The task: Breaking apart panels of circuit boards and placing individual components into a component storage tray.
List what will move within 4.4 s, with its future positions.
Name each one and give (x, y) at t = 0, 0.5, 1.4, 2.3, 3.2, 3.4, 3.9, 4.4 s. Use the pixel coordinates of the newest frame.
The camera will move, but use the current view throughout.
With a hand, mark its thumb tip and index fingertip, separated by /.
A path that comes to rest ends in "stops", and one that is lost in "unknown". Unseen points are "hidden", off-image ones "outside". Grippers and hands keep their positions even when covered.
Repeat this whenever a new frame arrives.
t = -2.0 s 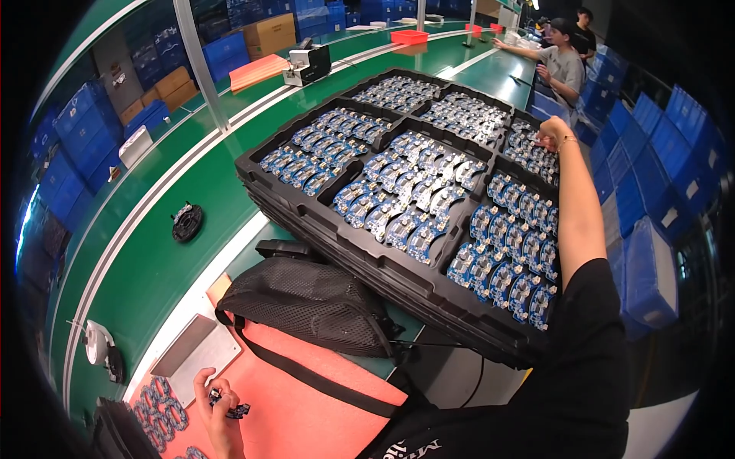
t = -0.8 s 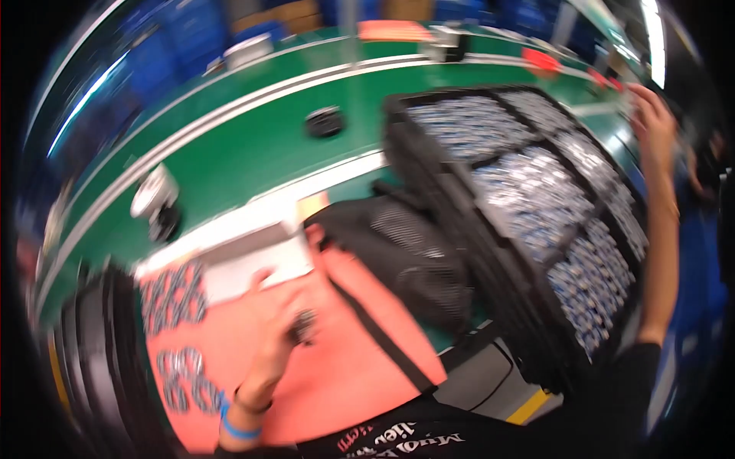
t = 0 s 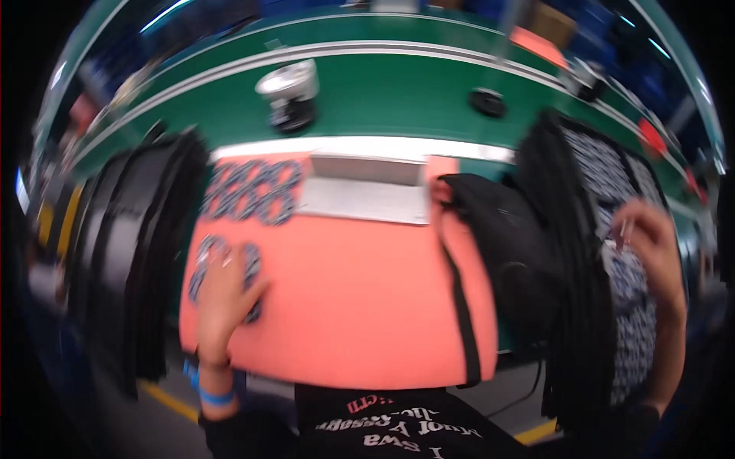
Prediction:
curved blue circuit board: (618, 239) (681, 317) hidden hidden hidden hidden hidden hidden
figure-eight blue circuit board panel: (248, 279) (248, 279) (242, 266) (379, 230) (348, 185) (353, 208) (330, 240) (419, 278)
left hand: (263, 283)/(240, 245) (257, 293)/(234, 259) (262, 293)/(233, 233) (347, 181)/(364, 211) (325, 170)/(336, 184) (321, 185)/(352, 190) (337, 210)/(343, 226) (436, 263)/(433, 266)
right hand: (621, 235)/(616, 228) (689, 312)/(688, 312) (701, 271)/(699, 268) (388, 155)/(391, 169) (363, 171)/(386, 168) (378, 179)/(373, 216) (419, 185)/(413, 199) (454, 280)/(464, 263)

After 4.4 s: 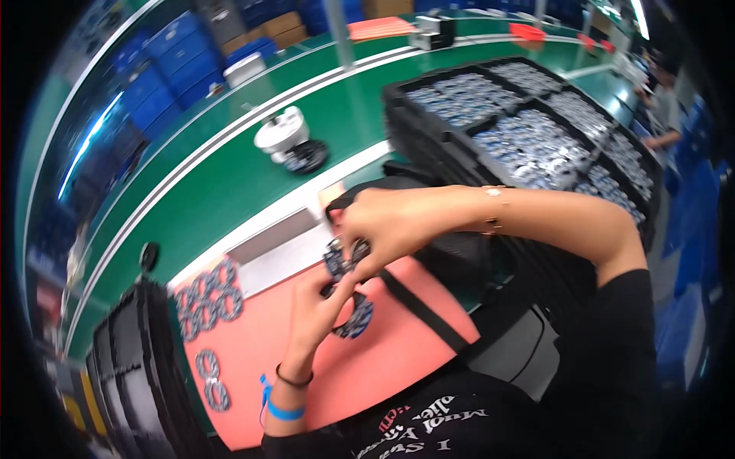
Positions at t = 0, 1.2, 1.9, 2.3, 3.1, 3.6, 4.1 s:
figure-eight blue circuit board panel: (348, 293) (333, 293) (357, 328) (354, 330) (331, 332) (341, 330) (354, 332)
left hand: (354, 273)/(356, 277) (337, 262)/(349, 269) (358, 276)/(389, 282) (343, 276)/(374, 293) (312, 282)/(337, 290) (327, 281)/(352, 292) (342, 284)/(367, 297)
right hand: (365, 280)/(371, 261) (357, 280)/(333, 268) (427, 246)/(425, 238) (662, 133)/(665, 134) (641, 171)/(643, 164) (653, 175)/(646, 170) (653, 162)/(649, 153)

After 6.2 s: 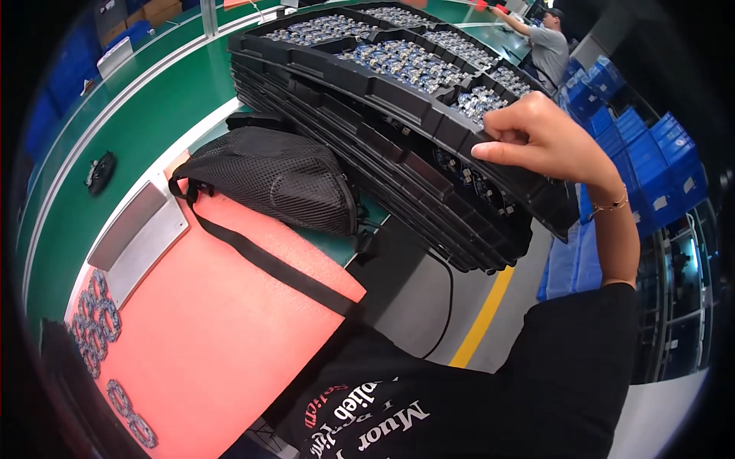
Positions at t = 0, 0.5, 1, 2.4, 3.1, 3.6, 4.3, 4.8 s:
figure-eight blue circuit board panel: hidden hidden hidden outside outside (302, 454) hidden hidden
right hand: (479, 154)/(516, 146) (457, 197)/(487, 179) (110, 384)/(102, 332) unknown

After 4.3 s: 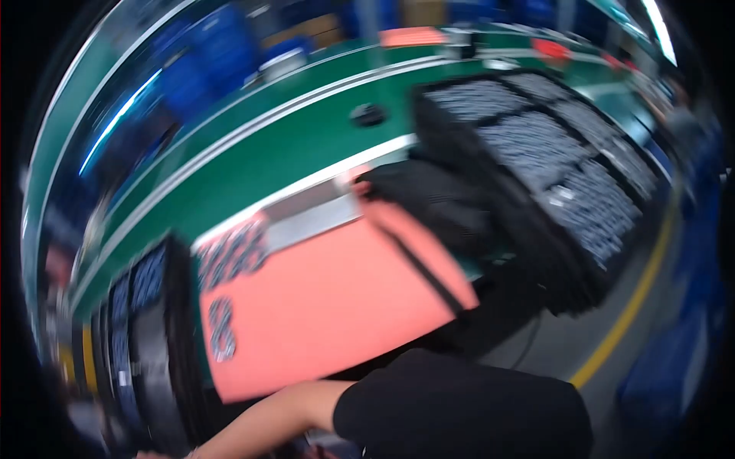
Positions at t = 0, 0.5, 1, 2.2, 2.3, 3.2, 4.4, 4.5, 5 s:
empty black compartment tray: (129, 412) (115, 107) (410, 107) (400, 123) (409, 107) (531, 89) (566, 140) stops
figure-eight blue circuit board panel: hidden hidden (354, 343) (338, 342) (325, 343) hidden (295, 360) stops
left hand: (331, 419)/(318, 408) (253, 410)/(247, 382) (336, 315)/(309, 290) (312, 294)/(303, 273) (305, 300)/(301, 280) (269, 296)/(283, 278) (267, 320)/(307, 327) (270, 318)/(308, 326) (275, 320)/(313, 332)

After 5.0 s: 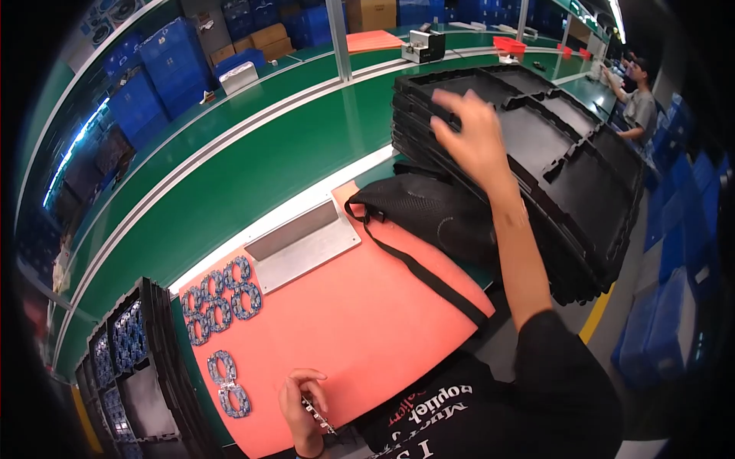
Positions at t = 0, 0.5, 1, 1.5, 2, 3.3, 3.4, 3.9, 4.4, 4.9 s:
empty black compartment tray: (537, 143) (532, 138) (546, 143) (454, 169) stops
figure-eight blue circuit board panel: (315, 414) (311, 428) (297, 418) (290, 361) (269, 296) hidden hidden hidden hidden hidden
figure-eight blue circuit board panel: (229, 384) (229, 384) (229, 384) (229, 384) (229, 384) (235, 365) (250, 364) (260, 368) (256, 380) (247, 387)
left hand: (280, 376)/(320, 378) (275, 389)/(312, 396) (282, 392)/(305, 389) (248, 348)/(262, 329) (225, 294)/(259, 293) (252, 362)/(202, 339) (268, 359)/(203, 335) (272, 368)/(209, 356) (243, 372)/(258, 374) (237, 377)/(255, 376)
right hand: (439, 121)/(442, 103) (458, 129)/(447, 106) (454, 140)/(444, 126) (355, 159)/(354, 153) (259, 268)/(272, 300) (214, 339)/(210, 322) (215, 338)/(229, 335) (223, 347)/(247, 354) (214, 359)/(222, 353) (204, 354)/(237, 364)

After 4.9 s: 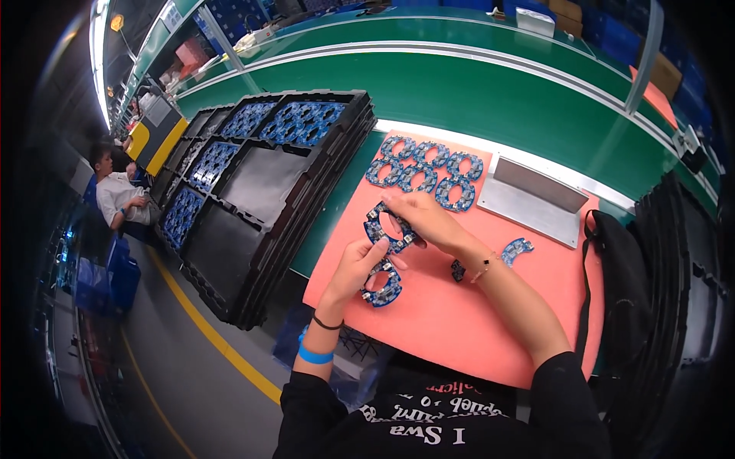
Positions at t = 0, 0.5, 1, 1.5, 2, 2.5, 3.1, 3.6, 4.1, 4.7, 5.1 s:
figure-eight blue circuit board panel: (385, 255) (366, 278) (365, 253) (395, 266) (414, 279) (414, 279) (414, 279) (414, 279) hidden hidden hidden
figure-eight blue circuit board panel: (459, 181) (459, 181) (459, 181) (459, 181) (458, 177) (431, 213) (437, 217) (436, 218) (438, 219) (439, 256) (443, 318)
left hand: (384, 239)/(396, 252) (385, 249)/(378, 253) (328, 212)/(360, 229) (333, 232)/(362, 241) (378, 257)/(376, 248) (414, 182)/(435, 184) (408, 200)/(418, 212) (405, 203)/(416, 225) (395, 198)/(402, 181) (433, 229)/(450, 247) (467, 305)/(444, 303)
right hand: (384, 197)/(401, 231) (404, 228)/(418, 227) (359, 259)/(378, 265) (387, 263)/(402, 288) (436, 213)/(444, 192) (436, 220)/(430, 209) (426, 169)/(440, 190) (426, 170)/(433, 194) (434, 166)/(444, 184) (448, 150)/(429, 171) (443, 213)/(443, 211)

